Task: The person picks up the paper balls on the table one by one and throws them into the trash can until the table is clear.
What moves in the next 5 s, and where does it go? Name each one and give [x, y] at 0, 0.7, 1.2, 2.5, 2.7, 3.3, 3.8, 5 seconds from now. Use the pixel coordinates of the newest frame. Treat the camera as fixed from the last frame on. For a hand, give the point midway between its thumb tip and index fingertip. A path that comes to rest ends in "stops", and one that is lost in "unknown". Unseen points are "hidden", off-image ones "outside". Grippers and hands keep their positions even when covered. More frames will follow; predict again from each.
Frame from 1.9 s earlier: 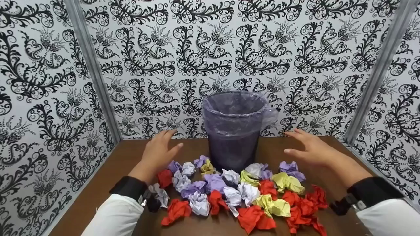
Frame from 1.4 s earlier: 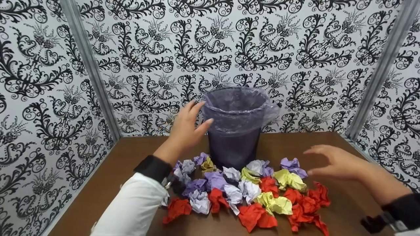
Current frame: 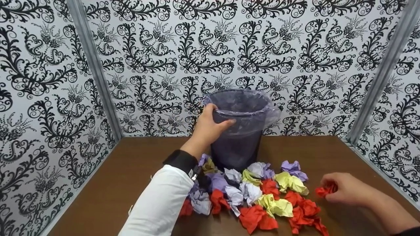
red crumpled paper ball: [325, 190] [316, 111] [273, 74] [233, 152] stops
right hand: [327, 196] [313, 120] [271, 82] [241, 102] [246, 98] [283, 93] [295, 124] [295, 176]

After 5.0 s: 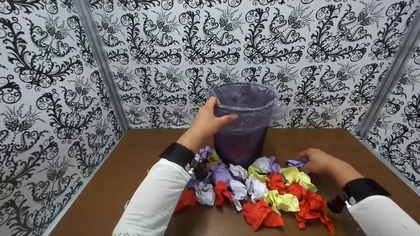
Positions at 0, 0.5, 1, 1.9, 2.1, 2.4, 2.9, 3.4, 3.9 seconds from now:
purple crumpled paper ball: [296, 164] [299, 163] [305, 157] [309, 96] [298, 81] [274, 69] [252, 73] [247, 86] [243, 98]
right hand: [301, 169] [305, 169] [309, 163] [311, 103] [301, 88] [278, 75] [255, 78] [253, 90] [249, 96]

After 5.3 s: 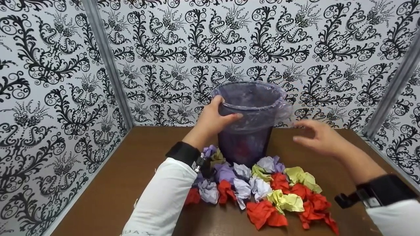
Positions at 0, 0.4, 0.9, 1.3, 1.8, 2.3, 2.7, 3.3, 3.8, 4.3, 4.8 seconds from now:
yellow crumpled paper ball: [303, 179] [303, 179] [304, 178] [310, 180] [314, 174] [318, 162] [324, 155] [330, 142] [333, 138] stops
right hand: [294, 134] [299, 168] [305, 181] [312, 183] [318, 179] [319, 167] [324, 160] [332, 146] [336, 141] stops

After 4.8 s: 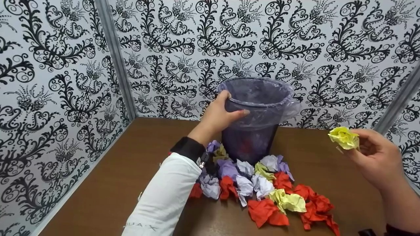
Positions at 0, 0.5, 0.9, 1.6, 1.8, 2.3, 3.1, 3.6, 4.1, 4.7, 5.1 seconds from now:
yellow crumpled paper ball: [344, 138] [341, 139] [340, 139] [340, 139] [336, 140] [346, 123] [336, 56] [293, 42] [265, 57] [251, 92] [239, 141]
right hand: [347, 143] [344, 144] [343, 145] [344, 144] [341, 144] [348, 126] [335, 62] [294, 46] [267, 62] [252, 95] [248, 96]

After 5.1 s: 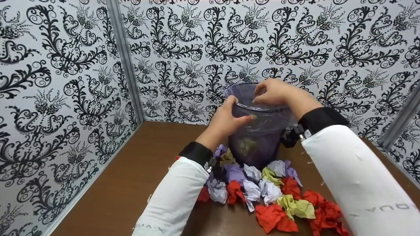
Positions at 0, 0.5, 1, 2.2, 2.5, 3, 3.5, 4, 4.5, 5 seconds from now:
red crumpled paper ball with a pointed tail: [332, 214] [332, 214] [332, 214] [341, 217] [342, 220] [339, 217] [329, 190] [333, 176] [333, 163] [336, 111]
right hand: [256, 101] [263, 104] [300, 147] [328, 202] [331, 203] [334, 199] [332, 179] [339, 167] [343, 155] [349, 102]

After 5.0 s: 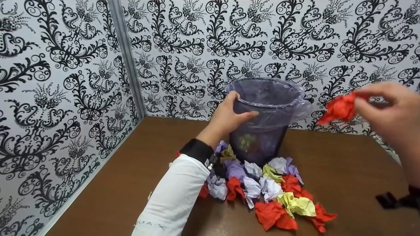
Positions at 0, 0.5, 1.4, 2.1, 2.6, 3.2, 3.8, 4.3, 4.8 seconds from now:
red crumpled paper ball with a pointed tail: [340, 108] [318, 65] [268, 93] [252, 152] stops
red crumpled paper ball: [322, 218] [322, 218] [322, 218] [322, 218] [322, 218] [322, 218] [322, 218] [322, 214] [320, 209]
right hand: [354, 99] [330, 52] [266, 85] [265, 91] [289, 131] [309, 189] [307, 208] [309, 210] [314, 213]

